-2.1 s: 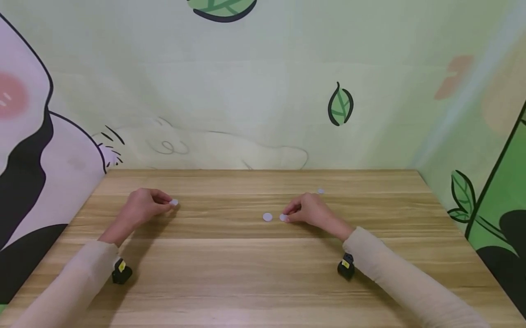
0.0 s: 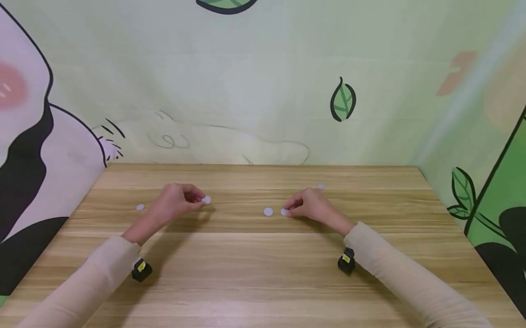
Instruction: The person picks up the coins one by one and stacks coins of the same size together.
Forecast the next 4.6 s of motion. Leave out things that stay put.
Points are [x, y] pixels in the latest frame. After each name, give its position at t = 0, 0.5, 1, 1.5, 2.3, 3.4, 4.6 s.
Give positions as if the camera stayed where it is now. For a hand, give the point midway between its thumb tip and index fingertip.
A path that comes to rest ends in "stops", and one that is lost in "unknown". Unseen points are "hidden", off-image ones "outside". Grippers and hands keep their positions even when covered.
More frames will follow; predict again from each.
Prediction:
small silver coin: [207, 200] [206, 200] [215, 200] [221, 200] [245, 200] [269, 206] [279, 208]
left hand: [207, 199] [207, 199] [215, 199] [220, 200] [242, 201] [264, 205] [274, 206]

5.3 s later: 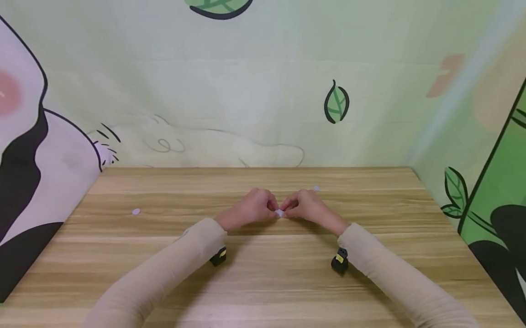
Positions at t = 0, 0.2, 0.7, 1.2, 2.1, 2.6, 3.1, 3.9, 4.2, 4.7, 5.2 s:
right hand: [277, 209] [278, 209] [280, 210] [280, 209] [280, 210] [279, 210] [285, 200] [312, 187] stops

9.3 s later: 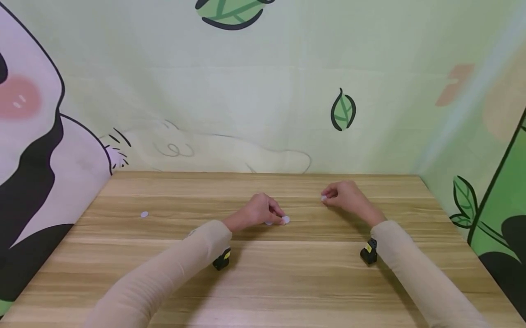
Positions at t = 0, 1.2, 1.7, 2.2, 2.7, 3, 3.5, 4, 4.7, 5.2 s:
small silver coin: [324, 198] [322, 197] [317, 196] [308, 196] [312, 202] [319, 202] [321, 205] [322, 203] [322, 199] [318, 198]
right hand: [315, 196] [314, 193] [310, 193] [303, 194] [305, 196] [311, 199] [313, 201] [313, 201] [314, 198] [311, 196]

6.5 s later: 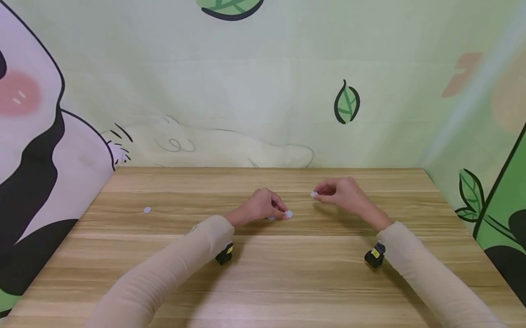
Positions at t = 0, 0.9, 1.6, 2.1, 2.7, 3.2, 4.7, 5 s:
small silver coin: [314, 194] [307, 208] [302, 212] stops
right hand: [307, 192] [300, 205] [295, 208] stops

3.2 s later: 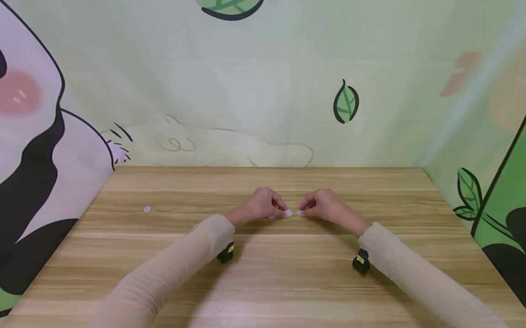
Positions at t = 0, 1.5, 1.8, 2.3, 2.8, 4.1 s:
left hand: [283, 210] [282, 210] [283, 209] [276, 203] [248, 198] [190, 189]

